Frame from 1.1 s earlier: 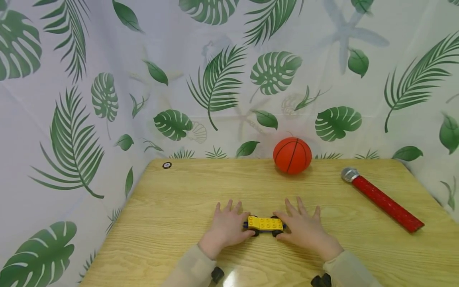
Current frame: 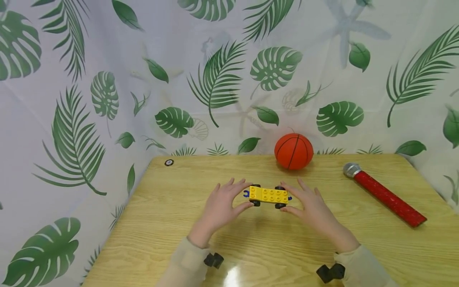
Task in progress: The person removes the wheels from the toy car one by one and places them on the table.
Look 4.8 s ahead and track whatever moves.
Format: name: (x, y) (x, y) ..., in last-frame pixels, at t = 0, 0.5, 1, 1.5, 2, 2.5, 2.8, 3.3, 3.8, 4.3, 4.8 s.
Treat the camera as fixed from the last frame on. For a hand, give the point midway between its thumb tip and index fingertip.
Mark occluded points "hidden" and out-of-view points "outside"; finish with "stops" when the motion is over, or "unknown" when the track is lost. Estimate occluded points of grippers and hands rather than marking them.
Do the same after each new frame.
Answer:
yellow and blue toy car: (268, 195) (269, 188) (268, 182) (267, 182) (262, 181) (261, 183) (262, 185) (263, 186) (263, 188) stops
black toy wheel: (280, 188) (283, 181) (284, 176) (284, 178) (280, 179) (279, 183) (280, 186) (281, 189) (281, 190) (280, 191) (277, 193)
black toy wheel: (255, 186) (255, 177) (255, 170) (256, 166) (253, 165) (253, 166) (256, 168) (257, 170) (256, 173) stops
left hand: (257, 189) (258, 182) (258, 174) (266, 171) (260, 169) (255, 170) (256, 171) stops
right hand: (284, 192) (286, 186) (285, 182) (284, 182) (281, 184) (284, 178) (284, 178) (280, 180) (278, 180) (278, 182) (278, 184)

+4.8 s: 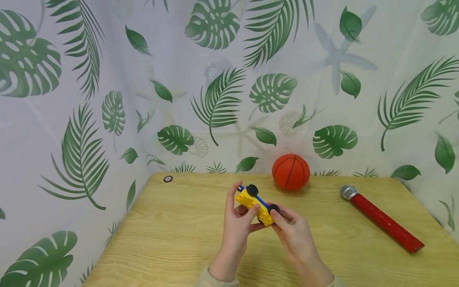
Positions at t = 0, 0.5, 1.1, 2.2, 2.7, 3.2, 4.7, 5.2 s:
yellow and blue toy car: (257, 206) (256, 206) (254, 205) (246, 202) stops
black toy wheel: (273, 210) (273, 209) (275, 207) (291, 205) (293, 208) (292, 211) (283, 223) (284, 224)
black toy wheel: (252, 191) (252, 190) (249, 188) (239, 188) stops
left hand: (255, 188) (254, 187) (252, 188) (242, 188) stops
right hand: (274, 200) (274, 198) (274, 201) (288, 197) (291, 201) (292, 204) (286, 217) (286, 216)

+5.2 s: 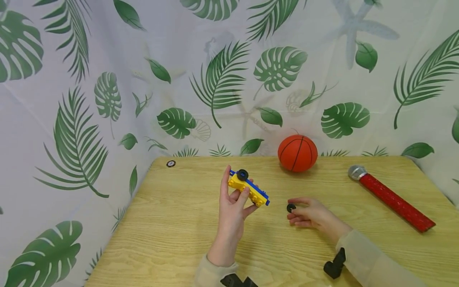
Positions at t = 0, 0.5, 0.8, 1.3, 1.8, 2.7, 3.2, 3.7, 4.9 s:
yellow and blue toy car: (249, 189) (250, 189) (252, 190) (255, 191) (260, 193) (265, 196) (267, 197) (267, 199) (268, 206)
black toy wheel: (242, 175) (244, 176) (246, 177) (249, 177) (254, 178) (262, 181) (264, 183) (267, 186) (273, 192)
left hand: (245, 174) (246, 174) (247, 174) (251, 175) (255, 176) (262, 179) (264, 180) (266, 182) (270, 184)
right hand: (292, 200) (295, 192) (294, 184) (289, 175) (283, 170) (270, 175) (266, 176) (268, 179) (273, 186)

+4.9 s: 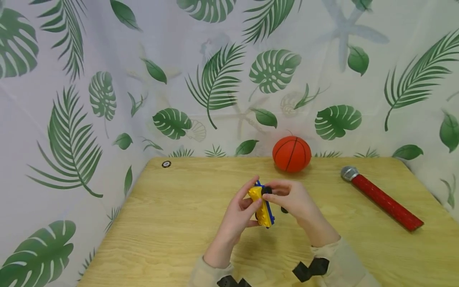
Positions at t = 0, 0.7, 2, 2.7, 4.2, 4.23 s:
left hand: (264, 184) (267, 189) (270, 190) (272, 190) (265, 188) (264, 187)

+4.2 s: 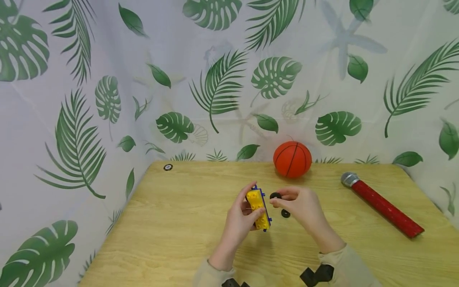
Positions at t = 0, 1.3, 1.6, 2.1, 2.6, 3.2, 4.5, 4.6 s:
yellow and blue toy car: (258, 209) (251, 203) stops
black toy wheel: (275, 197) (306, 198) (306, 202) (306, 207) (305, 210) stops
left hand: (265, 191) (254, 186) (253, 185) (251, 186) (251, 186) (250, 186) (253, 188) (253, 188)
right hand: (276, 192) (304, 189) (305, 193) (306, 200) (305, 203) (304, 204) (302, 183) (301, 182)

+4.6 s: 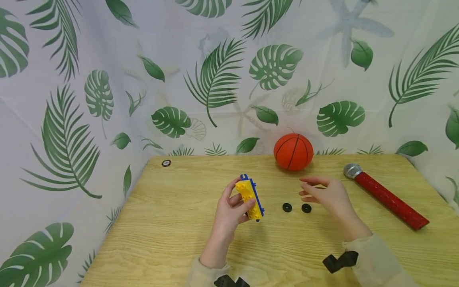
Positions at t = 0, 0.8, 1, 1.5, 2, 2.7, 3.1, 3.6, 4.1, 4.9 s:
yellow and blue toy car: (250, 199) (258, 200) (260, 201) (264, 202) (264, 200) (262, 195) stops
left hand: (253, 184) (262, 186) (263, 186) (267, 190) (263, 189) (261, 187) stops
right hand: (302, 177) (283, 179) (277, 181) (274, 185) (276, 184) (280, 189) (274, 194) (272, 192) stops

